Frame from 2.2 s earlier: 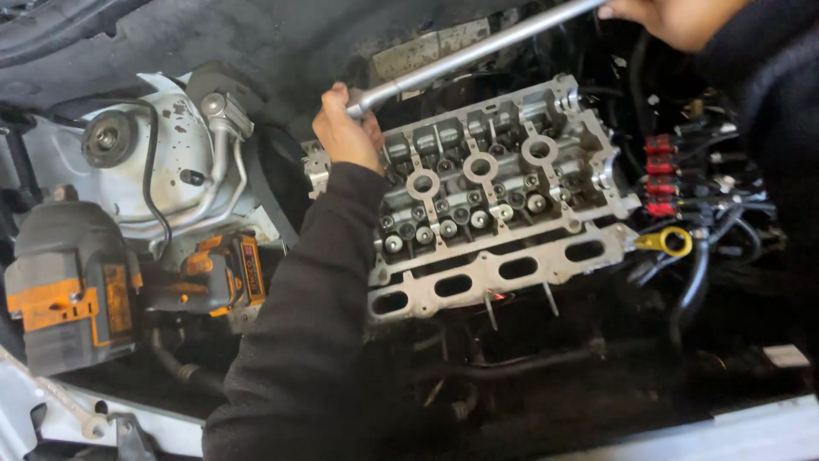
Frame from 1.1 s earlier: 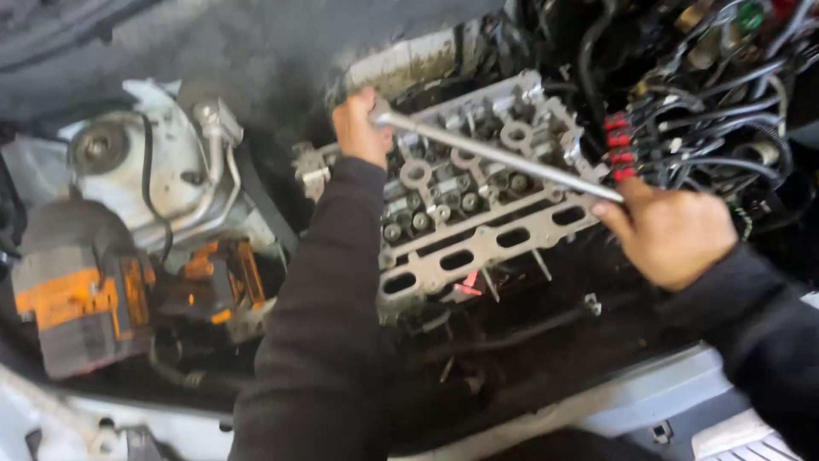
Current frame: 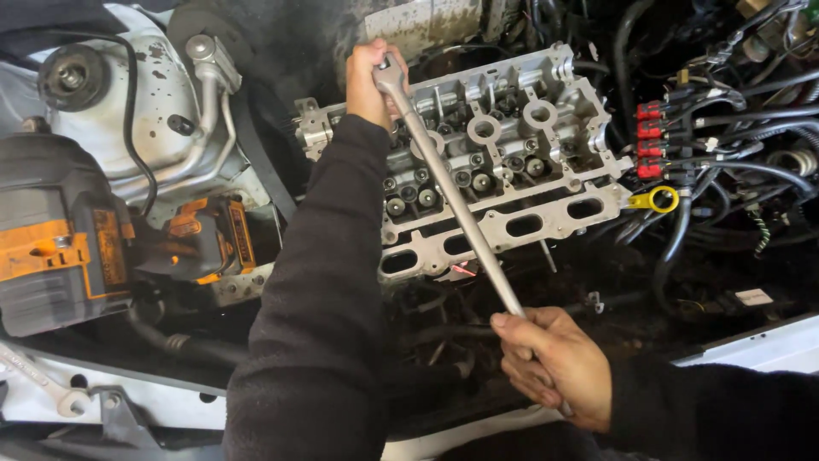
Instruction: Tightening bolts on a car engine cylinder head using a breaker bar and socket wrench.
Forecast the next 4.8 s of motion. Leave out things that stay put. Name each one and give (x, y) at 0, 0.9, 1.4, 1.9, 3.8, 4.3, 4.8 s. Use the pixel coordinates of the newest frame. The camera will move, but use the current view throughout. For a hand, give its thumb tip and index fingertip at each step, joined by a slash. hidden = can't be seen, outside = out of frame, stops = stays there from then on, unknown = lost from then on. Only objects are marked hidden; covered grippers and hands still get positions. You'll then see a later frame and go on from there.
long steel breaker bar with socket: (463, 218) outside outside outside (492, 207) (418, 241) (397, 241)
left hand: (375, 44)/(397, 64) (314, 24)/(343, 49) (333, 12)/(353, 33) (346, 18)/(362, 41) (388, 15)/(392, 58) unknown

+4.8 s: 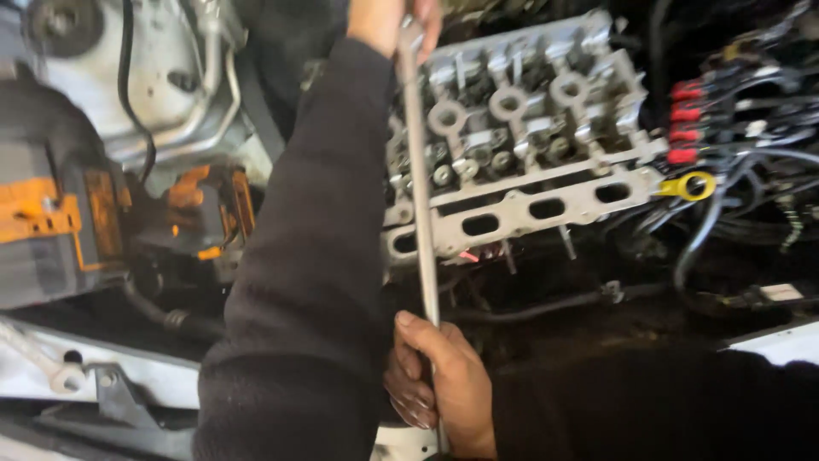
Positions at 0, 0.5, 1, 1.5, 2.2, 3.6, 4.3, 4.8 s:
long steel breaker bar with socket: (422, 218) (417, 214) outside (752, 142) (666, 163) (468, 108) outside outside
right hand: (407, 313)/(420, 368) (416, 327)/(440, 363) outside (810, 242)/(812, 226) (664, 259)/(672, 307) outside outside outside

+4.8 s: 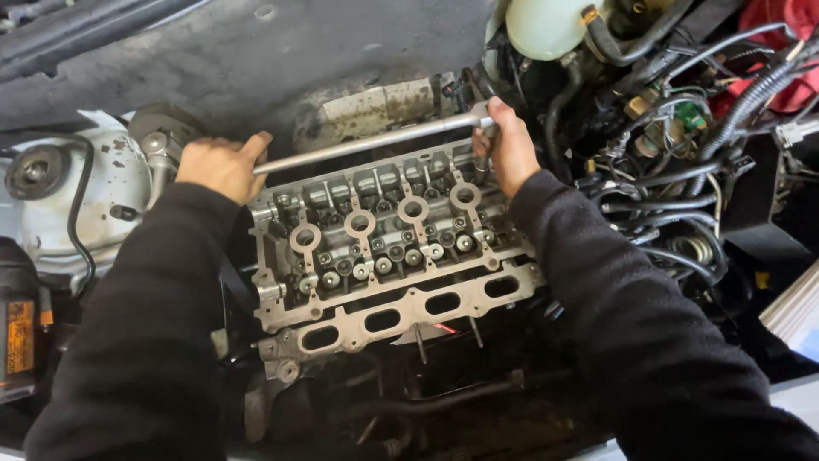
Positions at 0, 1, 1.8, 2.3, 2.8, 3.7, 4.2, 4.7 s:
long steel breaker bar with socket: (352, 147) (448, 263) (389, 232) (355, 187) (356, 158) (376, 240) (577, 347) (569, 355)
left hand: (263, 171)/(264, 141) (464, 398)/(458, 372) (338, 329)/(312, 314) (266, 228)/(253, 249) (258, 172)/(248, 189) (284, 296)/(262, 303) outside outside
right hand: (496, 100)/(484, 119) (489, 92)/(477, 130) (470, 90)/(459, 119) (491, 91)/(477, 126) (512, 95)/(494, 125) (553, 122)/(536, 163) (529, 137)/(526, 186) (545, 149)/(531, 195)

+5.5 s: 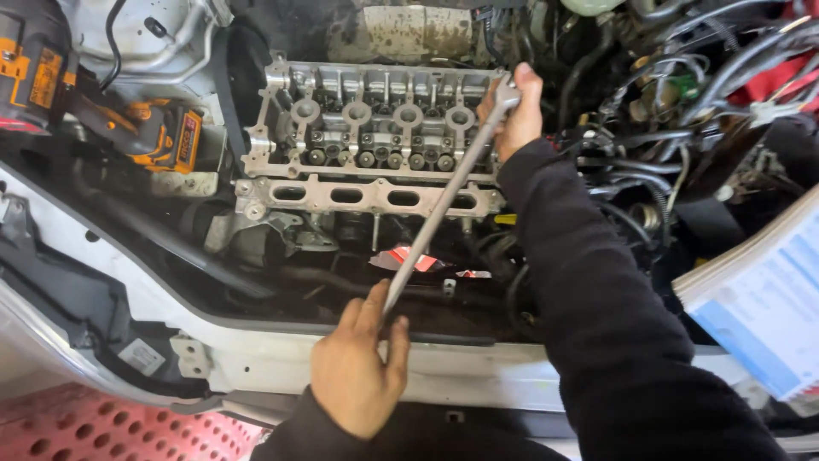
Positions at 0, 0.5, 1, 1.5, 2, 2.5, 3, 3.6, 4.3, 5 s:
long steel breaker bar with socket: (433, 224) (432, 216) (417, 210) (370, 119) (415, 75) (428, 65) (420, 59) (371, 171) (374, 138) (372, 139)
left hand: (403, 323)/(388, 283) (393, 313)/(382, 281) (364, 284)/(353, 293) (297, 136)/(256, 128) (353, 24)/(335, 27) (371, 15)/(363, 6) outside (298, 224)/(283, 211) (285, 140)/(260, 154) (283, 138)/(264, 160)
right hand: (527, 64)/(503, 103) outside/(467, 7) outside/(439, 26) outside/(451, 9) outside/(461, 17) outside/(455, 22) (533, 28)/(514, 39) (548, 63)/(519, 84) (535, 73)/(513, 93) (526, 73)/(502, 89)

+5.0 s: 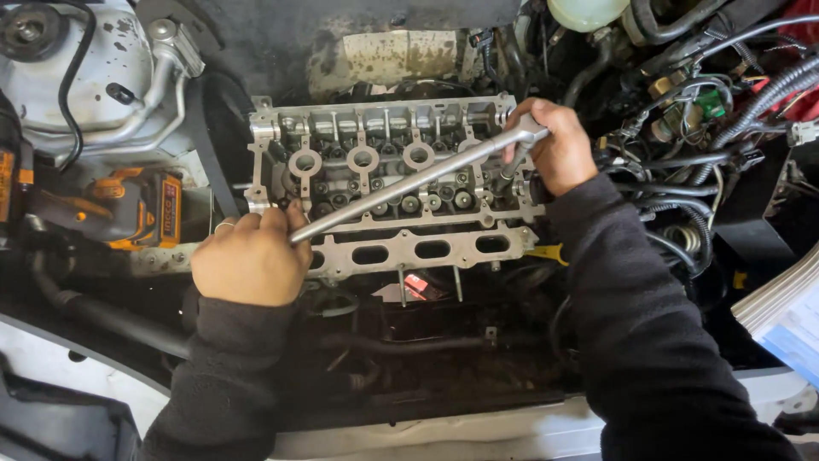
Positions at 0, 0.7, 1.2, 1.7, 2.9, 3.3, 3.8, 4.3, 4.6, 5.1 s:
long steel breaker bar with socket: (390, 193) (392, 195) (396, 194) (395, 196) (370, 126) (377, 95) (375, 86) (386, 87) (335, 137) (339, 285)
left hand: (293, 210)/(275, 238) (300, 211)/(279, 240) (301, 212)/(280, 242) (298, 209)/(278, 240) (276, 94)/(258, 112) (282, 42)/(267, 56) (291, 32)/(273, 44) (308, 54)/(274, 65) (215, 174)/(177, 175) (428, 383)/(419, 361)
right hand: (543, 103)/(516, 119) (647, 27)/(527, 8) (631, 13)/(490, 26) (622, 17)/(469, 78) (609, 22)/(478, 65) (603, 24)/(480, 66) (605, 19)/(475, 54) (565, 102)/(521, 114) (594, 41)/(525, 78) (197, 156)/(197, 124)

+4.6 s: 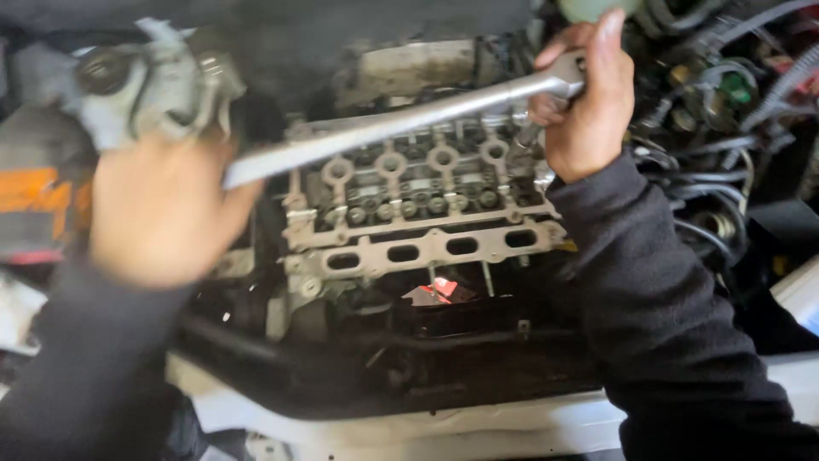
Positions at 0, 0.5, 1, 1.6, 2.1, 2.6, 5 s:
long steel breaker bar with socket: (371, 132) (377, 273) (407, 224) (424, 87) (396, 81) (423, 103) (416, 89)
left hand: (263, 173)/(229, 176) (469, 361)/(457, 344) (314, 130)/(295, 93) (271, 100)/(289, 110) (261, 111)/(282, 128) (273, 116)/(293, 131) (271, 127)/(296, 130)
right hand: (611, 26)/(545, 67) (242, 161)/(241, 132) (309, 163)/(289, 121) (504, 74)/(517, 65) (511, 65)/(514, 61) unknown

